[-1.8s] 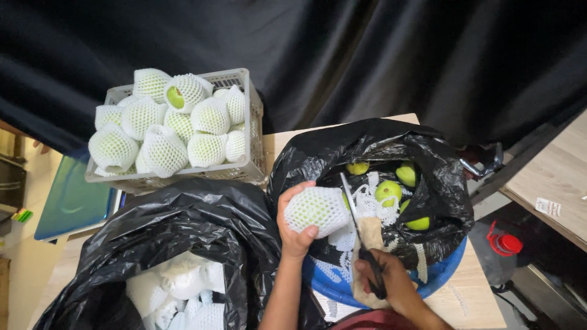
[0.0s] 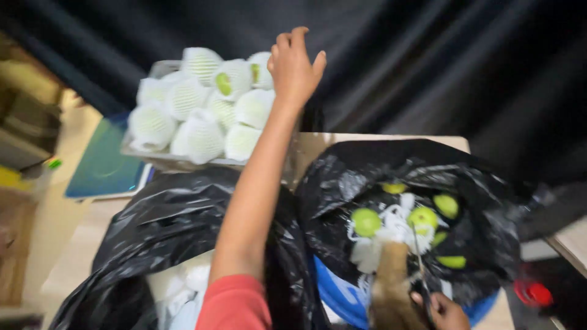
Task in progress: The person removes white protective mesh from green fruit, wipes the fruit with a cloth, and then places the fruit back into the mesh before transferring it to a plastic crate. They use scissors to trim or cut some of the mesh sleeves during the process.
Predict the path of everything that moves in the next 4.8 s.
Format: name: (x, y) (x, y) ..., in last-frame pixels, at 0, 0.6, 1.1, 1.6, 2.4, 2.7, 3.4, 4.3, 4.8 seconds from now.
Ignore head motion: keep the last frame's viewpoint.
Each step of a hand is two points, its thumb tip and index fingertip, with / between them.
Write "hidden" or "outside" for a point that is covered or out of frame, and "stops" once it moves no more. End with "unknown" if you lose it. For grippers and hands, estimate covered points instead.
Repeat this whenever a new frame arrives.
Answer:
tan cloth: (393, 286) (393, 286) (393, 286) (414, 309) outside (532, 321) outside (430, 329) hidden
large green guava: (446, 205) (446, 205) (446, 205) (446, 205) (449, 215) (418, 245) (453, 325) (429, 298) (400, 294)
left hand: (323, 57)/(307, 36) (386, 239)/(386, 229) (350, 269)/(354, 252) (400, 218)/(402, 216) (448, 227)/(441, 215) (432, 273)/(415, 219) outside/(460, 301) outside/(422, 276) (378, 327)/(367, 292)
right hand: (430, 304)/(438, 312) (421, 294)/(432, 301) (414, 295)/(421, 285) (418, 303)/(415, 297) outside/(444, 287) (462, 302)/(458, 305) (449, 307)/(444, 278) (430, 279)/(429, 277) (422, 301)/(395, 260)

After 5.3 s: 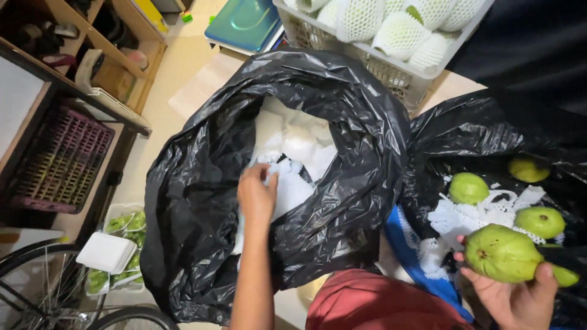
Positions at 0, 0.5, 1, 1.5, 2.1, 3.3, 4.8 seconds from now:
large green guava: (503, 254) (533, 278) (530, 303) (542, 325) (526, 257) (575, 299) (512, 290)
white foam mesh sleeve: (286, 186) (292, 157) (508, 273) (464, 251) outside (586, 241) (531, 294)
left hand: (276, 175)/(267, 166) (252, 159)/(252, 151) (450, 222)/(463, 236) (439, 200)/(438, 211) (543, 318)/(540, 324) (522, 279)/(546, 253) (512, 243)/(513, 246)
right hand: (543, 265)/(482, 230) outside/(501, 241) (555, 301)/(519, 267) outside/(508, 271) (575, 291)/(519, 246) outside/(563, 261) (539, 304)/(506, 266)

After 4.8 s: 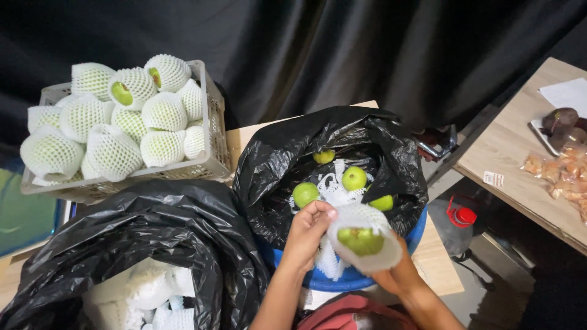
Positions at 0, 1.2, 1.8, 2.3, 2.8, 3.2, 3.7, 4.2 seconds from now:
large green guava: (361, 237) (353, 218) (366, 216) (370, 218) (372, 203) stops
white foam mesh sleeve: (363, 235) (343, 207) (358, 202) (355, 196) (369, 196) (368, 197) (366, 201) (371, 202)
left hand: (333, 212)/(335, 213) (327, 218)/(325, 202) (353, 221)/(354, 210) (375, 216)/(378, 204) (377, 225)/(364, 205) (349, 218)/(352, 207) (356, 234)/(347, 213) (357, 234)/(362, 230)
right hand: (382, 228)/(356, 220) (352, 236)/(355, 211) (360, 229)/(372, 197) (357, 229)/(369, 193) (377, 228)/(384, 187) (366, 222)/(380, 196) (368, 226)/(381, 197) (364, 226)/(381, 195)

